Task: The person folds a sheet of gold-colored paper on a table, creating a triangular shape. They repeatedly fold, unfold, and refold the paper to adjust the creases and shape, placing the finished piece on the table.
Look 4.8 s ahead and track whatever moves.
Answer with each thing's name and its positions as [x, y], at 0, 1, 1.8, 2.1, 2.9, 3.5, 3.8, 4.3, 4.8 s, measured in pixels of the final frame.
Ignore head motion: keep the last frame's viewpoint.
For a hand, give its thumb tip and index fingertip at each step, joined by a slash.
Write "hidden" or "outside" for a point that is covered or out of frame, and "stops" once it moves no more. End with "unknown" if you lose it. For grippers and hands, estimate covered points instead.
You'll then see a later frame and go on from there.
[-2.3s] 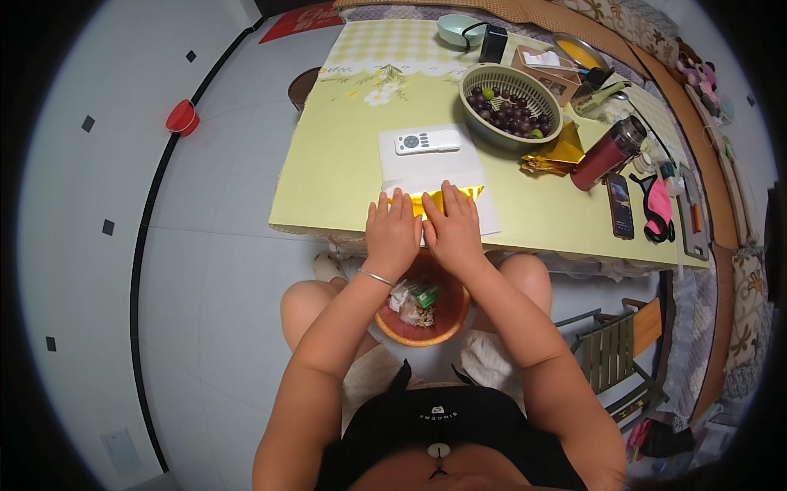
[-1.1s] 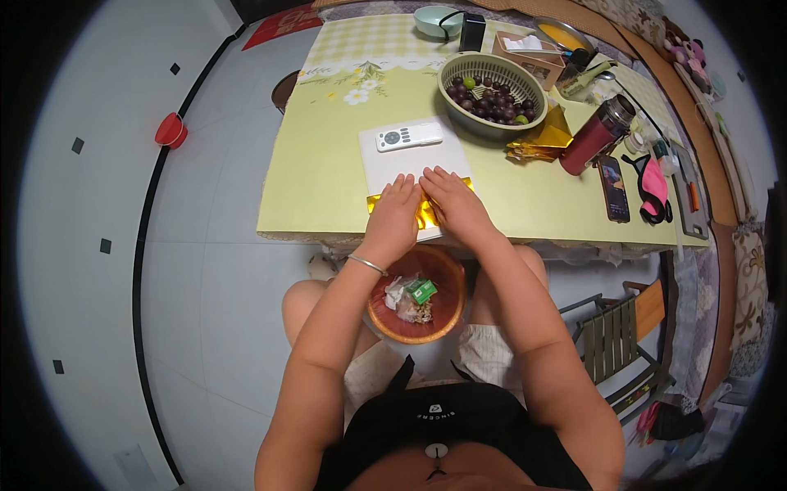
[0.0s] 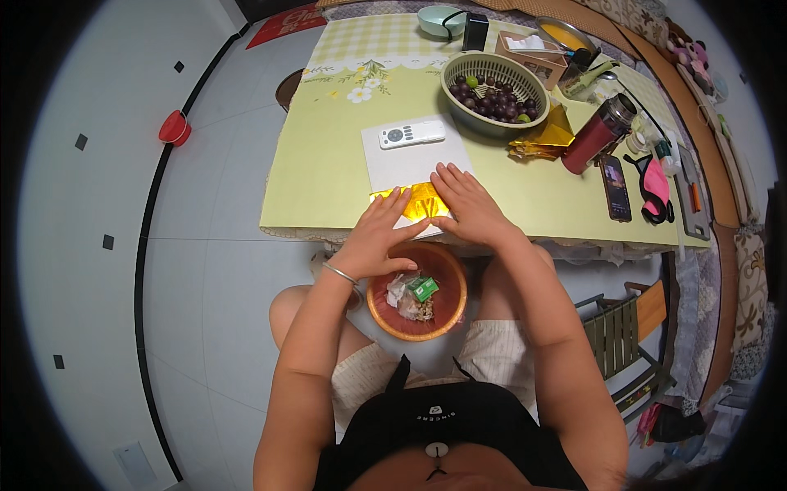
gold foil paper sheet: [422, 201] [429, 220] [424, 172] [419, 174] [421, 180] [487, 123] [556, 129] stops
left hand: [417, 267]/[429, 220] [407, 239]/[408, 211] [378, 193]/[378, 188] [370, 188]/[371, 187] [376, 192]/[376, 192] [381, 184]/[378, 169] [385, 185]/[385, 178] [380, 179]/[383, 173] [388, 175]/[389, 170]
right hand: [434, 219]/[435, 174] [458, 220]/[449, 200] [470, 181]/[473, 171] [466, 187]/[464, 177] [465, 190]/[465, 193] [510, 166]/[508, 164] [541, 157]/[538, 161] [543, 136]/[539, 139] [540, 139]/[534, 141]

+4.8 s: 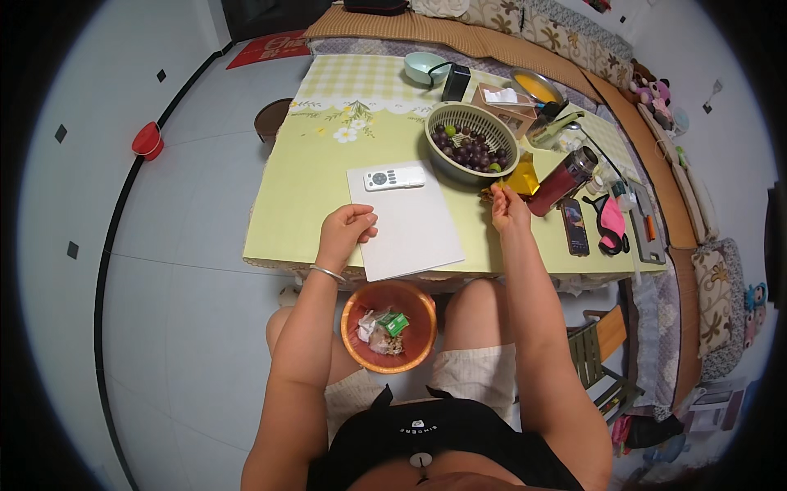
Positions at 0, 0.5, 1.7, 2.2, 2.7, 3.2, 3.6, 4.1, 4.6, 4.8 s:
left hand: [371, 216]/[371, 211] [371, 218]/[372, 214] [393, 280]/[388, 270] [386, 258]/[381, 259] [368, 223]/[352, 202] [365, 227]/[363, 221] [364, 224]/[361, 218] [363, 224]/[362, 215] [414, 266]/[408, 222] [411, 269]/[405, 221]
right hand: [507, 184]/[501, 186] [512, 179]/[522, 168] [497, 207]/[487, 202] [438, 207]/[434, 209] [443, 211]/[447, 216] [436, 209]/[448, 214] [435, 209]/[446, 212] [434, 210]/[445, 212] [425, 217]/[422, 193] [400, 251]/[405, 213]

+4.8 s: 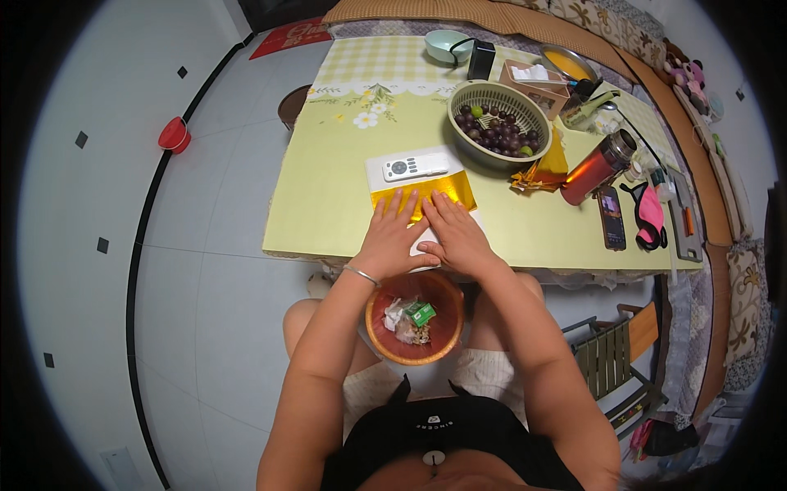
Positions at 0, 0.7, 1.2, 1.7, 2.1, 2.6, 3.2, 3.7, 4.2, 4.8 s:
left hand: [435, 261]/[430, 209] [371, 204]/[366, 190] [370, 202]/[366, 198] [371, 197]/[368, 192] [372, 195]/[372, 193] [378, 211]/[378, 215] [382, 226]/[373, 231] [384, 228]/[373, 232] [402, 225]/[423, 214] [451, 252]/[441, 205]
right hand: [424, 242]/[430, 201] [459, 202]/[460, 187] [463, 190]/[466, 176] [462, 190]/[464, 175] [463, 189]/[463, 176] [471, 185]/[469, 192] [471, 202]/[475, 212] [469, 204]/[475, 209] [459, 205]/[465, 189] [432, 248]/[437, 206]

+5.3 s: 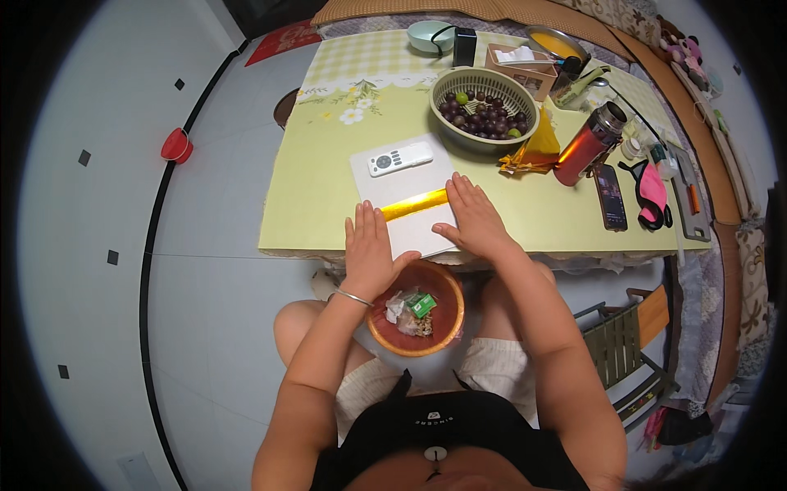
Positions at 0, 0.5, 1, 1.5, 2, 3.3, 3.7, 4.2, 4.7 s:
gold foil paper sheet: [414, 205] [417, 203] [420, 200] [422, 187] [413, 188] [410, 217] [408, 213] [414, 219] [421, 223]
left hand: [416, 253]/[376, 209] [424, 229]/[419, 198] [429, 216]/[419, 204] [421, 196]/[418, 195] [376, 211]/[375, 213] [389, 208]/[387, 195] [414, 261]/[412, 242] [379, 252]/[395, 237] [396, 252]/[396, 246]
right hand: [437, 227]/[453, 181] [484, 182]/[474, 186] [490, 175]/[482, 176] [450, 187]/[448, 161] [451, 180]/[449, 174] [453, 231]/[438, 213] [444, 236]/[430, 216] [472, 227]/[446, 202] [461, 235]/[451, 221]

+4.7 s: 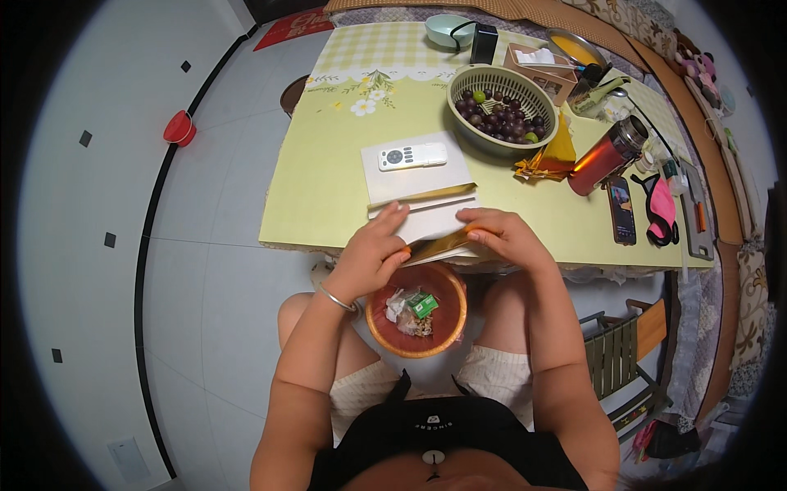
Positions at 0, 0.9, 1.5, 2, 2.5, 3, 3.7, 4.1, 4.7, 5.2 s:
gold foil paper sheet: [430, 225] [430, 226] [427, 220] [429, 217] [428, 215] [431, 213] [420, 215] [419, 213] [414, 214] [399, 203]
left hand: [403, 254]/[403, 247] [399, 236]/[394, 235] [451, 278]/[431, 224] [447, 273]/[425, 215] [444, 281]/[439, 224] [442, 282]/[440, 223] [443, 277]/[417, 225] [401, 246]/[393, 219] [374, 219]/[375, 211] [419, 220]/[407, 225]
right hand: [471, 240]/[461, 224] [469, 209]/[471, 204] [462, 203]/[474, 202] [464, 200]/[475, 202] [470, 199]/[475, 182] [425, 251]/[440, 201] unknown

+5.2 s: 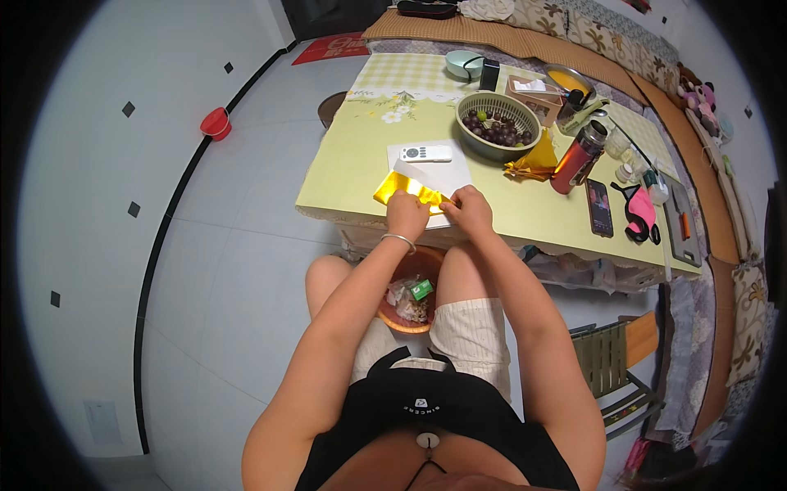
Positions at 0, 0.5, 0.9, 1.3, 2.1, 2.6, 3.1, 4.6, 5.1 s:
gold foil paper sheet: [412, 190] [409, 191] [409, 193] [409, 202] [422, 201] [423, 203] stops
left hand: [426, 206]/[417, 209] [428, 203]/[417, 208] [402, 213]/[399, 207] [381, 219]/[389, 207] [403, 208]/[398, 195] [401, 206]/[395, 207] [398, 208]/[392, 212] [411, 206]/[398, 197] [409, 203]/[408, 198]
right hand: [443, 206]/[454, 205] [429, 235]/[432, 199] [422, 252]/[418, 210] [433, 251]/[418, 223] [422, 216]/[433, 218] [433, 212]/[438, 215] [430, 212]/[426, 200] [447, 182]/[430, 161] [442, 182]/[423, 163]

